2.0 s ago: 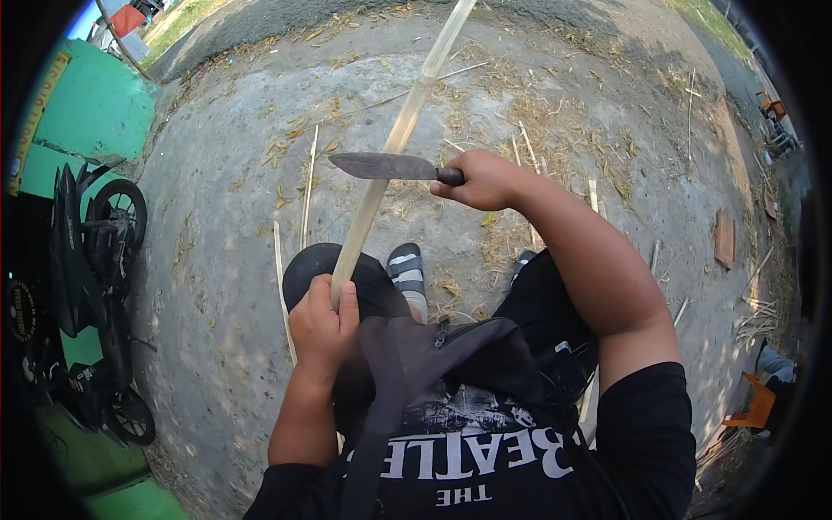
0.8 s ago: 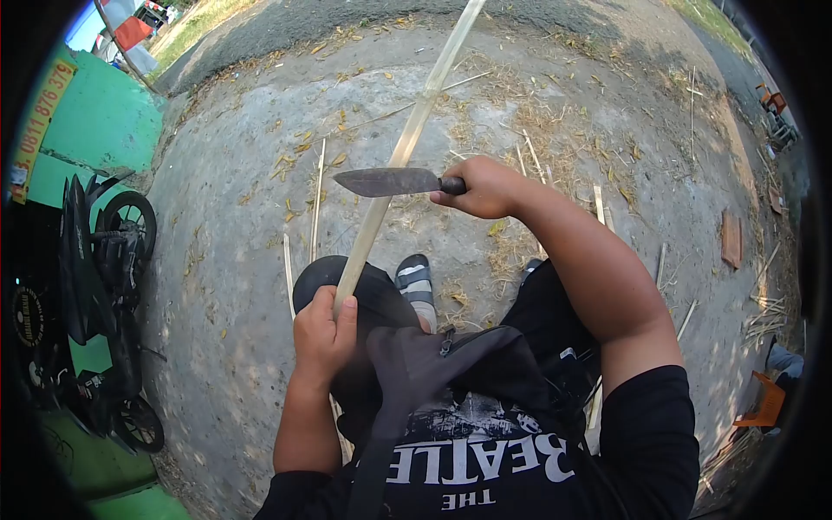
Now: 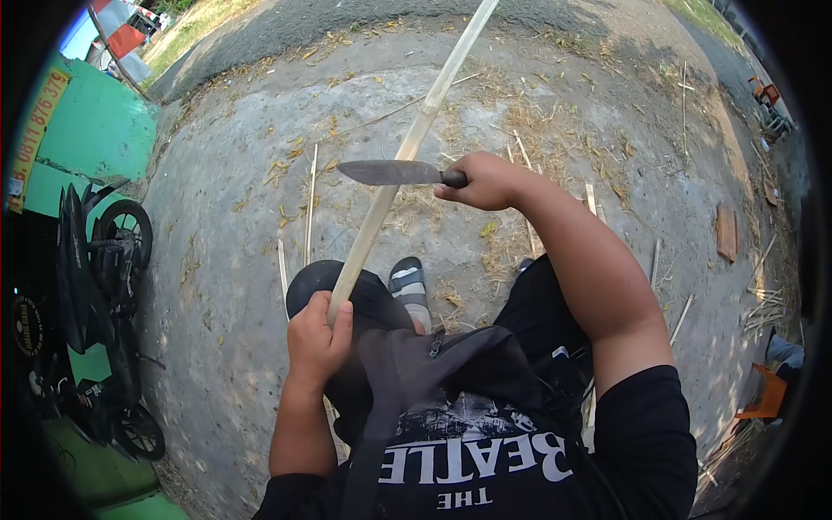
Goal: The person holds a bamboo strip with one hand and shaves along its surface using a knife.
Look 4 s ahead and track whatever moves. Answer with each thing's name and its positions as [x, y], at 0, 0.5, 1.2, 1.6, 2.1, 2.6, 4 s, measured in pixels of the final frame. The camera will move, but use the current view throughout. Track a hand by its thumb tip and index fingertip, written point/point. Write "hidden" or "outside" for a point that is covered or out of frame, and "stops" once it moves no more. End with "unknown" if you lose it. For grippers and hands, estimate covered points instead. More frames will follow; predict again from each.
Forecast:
long bamboo strip: [407, 149] [408, 152] [411, 151] [410, 156] [374, 155] [399, 133] [394, 149]
knife with dark handle: [402, 173] [404, 178] [405, 175] [436, 114] [402, 111] [353, 181] [368, 196]
left hand: [346, 303]/[336, 304] [348, 304]/[337, 303] [349, 303]/[338, 302] [349, 305]/[337, 306] [334, 301]/[330, 305] [347, 248]/[360, 271] [356, 244]/[361, 260]
right hand: [436, 196]/[461, 195] [438, 192]/[462, 189] [444, 198]/[463, 194] [447, 167]/[473, 175] [437, 163]/[453, 142] [411, 195]/[420, 179] [410, 211]/[432, 206]

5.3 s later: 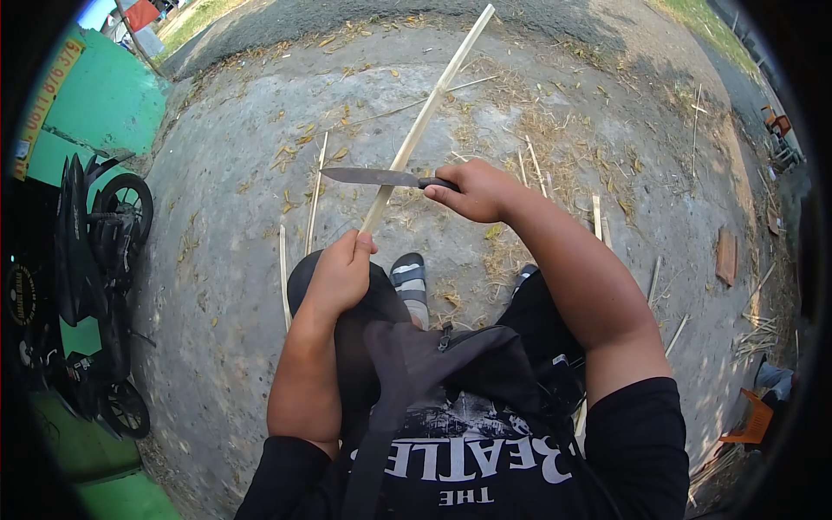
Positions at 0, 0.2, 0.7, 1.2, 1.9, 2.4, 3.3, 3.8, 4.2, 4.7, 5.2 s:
long bamboo strip: [408, 144] [410, 147] [411, 143] [409, 144] [416, 146] [419, 149] [416, 150] [424, 141] [418, 142] [420, 146] [425, 152]
knife with dark handle: [389, 178] [387, 184] [382, 190] [380, 192] [394, 166] [401, 166] [389, 189] [410, 152] [389, 171] [401, 170] [404, 184]
right hand: [426, 192]/[446, 194] [426, 198]/[446, 197] [422, 207]/[446, 202] [422, 207]/[446, 199] [431, 186]/[455, 188] [436, 184]/[456, 188] [431, 201]/[453, 196] [441, 174]/[462, 181] [432, 185]/[454, 189] [441, 184]/[462, 186] [457, 190]/[468, 187]

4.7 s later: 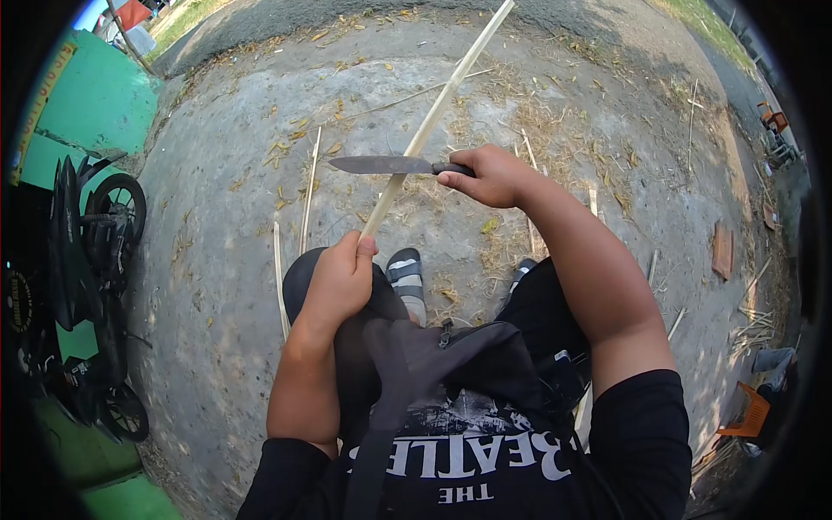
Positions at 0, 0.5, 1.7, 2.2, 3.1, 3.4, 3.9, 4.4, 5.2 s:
long bamboo strip: [417, 140] [422, 146] [433, 144] [444, 154] [370, 219] [371, 225] [379, 210] stops
knife with dark handle: [398, 165] [401, 179] [403, 158] [439, 126] [372, 201] [374, 208] [390, 171] [378, 176] [375, 195]
left hand: [368, 240]/[367, 255] [375, 239]/[370, 249] [377, 245]/[367, 258] [375, 257]/[367, 267] [313, 373]/[316, 391] [321, 371]/[318, 388] [326, 374]/[319, 388] [323, 370]/[317, 386] [320, 366]/[316, 387]
right hand: [439, 179]/[461, 181] [455, 185]/[466, 181] [469, 180]/[464, 176] [491, 160]/[490, 159] [418, 215]/[435, 206] [422, 209]/[443, 203] [427, 199]/[448, 201] [416, 201]/[439, 201] [421, 207]/[443, 205]

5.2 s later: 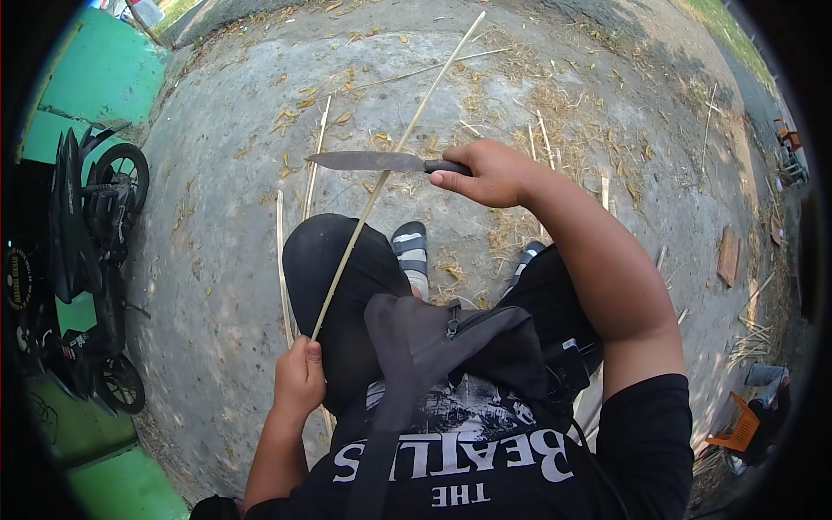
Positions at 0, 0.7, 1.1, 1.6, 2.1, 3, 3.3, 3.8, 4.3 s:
knife with dark handle: [385, 161] [404, 152] [395, 157] [389, 167] [409, 142] [396, 154] [414, 127] [408, 143] [387, 168]
right hand: [432, 175]/[456, 176] [441, 172]/[462, 175] [435, 177]/[455, 178] [430, 181]/[454, 180] [445, 160]/[465, 169] [433, 176]/[460, 177] [444, 157]/[468, 165] [441, 167]/[465, 169] [432, 178]/[456, 180]

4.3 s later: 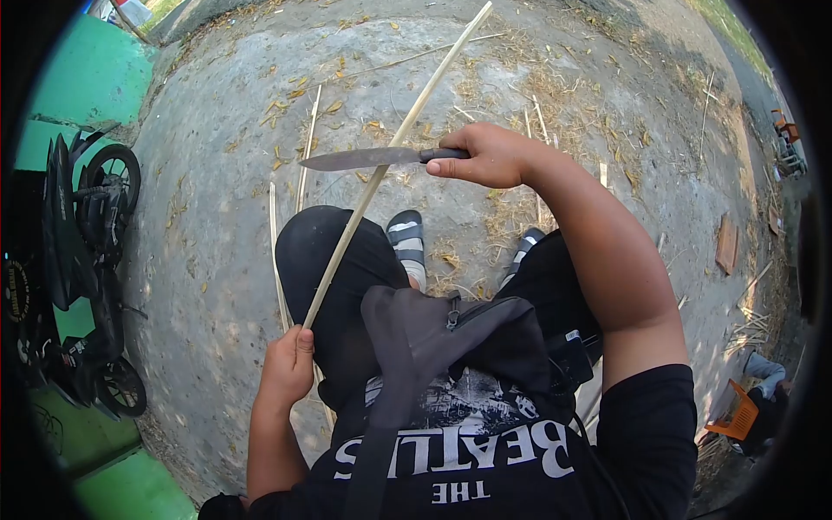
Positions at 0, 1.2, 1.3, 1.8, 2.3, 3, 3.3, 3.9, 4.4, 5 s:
knife with dark handle: [381, 157] [378, 167] [372, 173] [383, 165] [369, 186] [371, 166] [375, 157] [379, 161] [376, 166] [363, 189]
right hand: [428, 167]/[453, 167] [422, 181]/[445, 178] [414, 191]/[440, 183] [426, 179]/[450, 176] [415, 196]/[442, 184] [416, 187]/[441, 180] [416, 177]/[441, 174] [423, 177]/[449, 170] [419, 181]/[447, 176] [413, 200]/[442, 191]

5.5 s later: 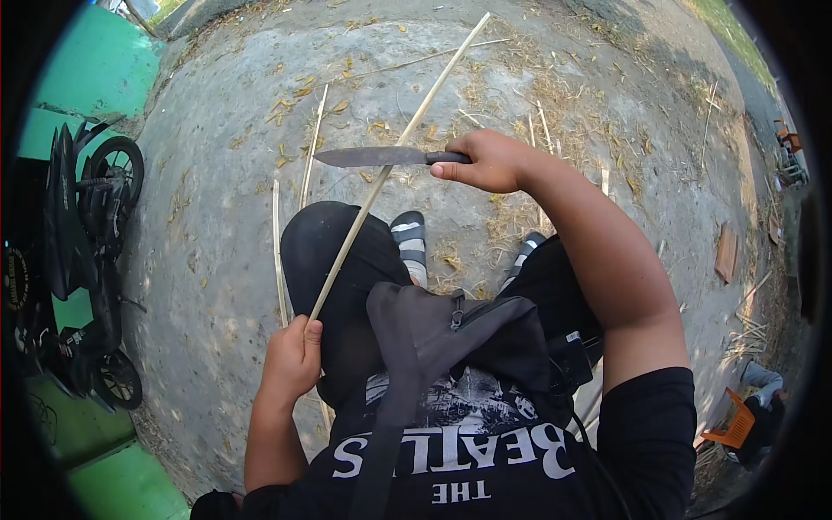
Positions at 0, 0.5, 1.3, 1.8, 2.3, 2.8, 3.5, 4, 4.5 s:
long bamboo strip: [385, 172] [382, 174] [389, 162] [390, 159] [396, 158] [399, 160] [384, 158] [388, 147] [384, 146]
knife with dark handle: [389, 156] [388, 160] [372, 185] [408, 124] [399, 127] [376, 137] [383, 141] [383, 162] [381, 165]
right hand: [427, 173]/[455, 173] [431, 175]/[452, 174] [415, 199]/[445, 192] [446, 148]/[468, 156] [449, 156]/[462, 148] [433, 155]/[437, 142] [438, 159]/[458, 153] [432, 171]/[452, 166] [431, 175]/[457, 167]

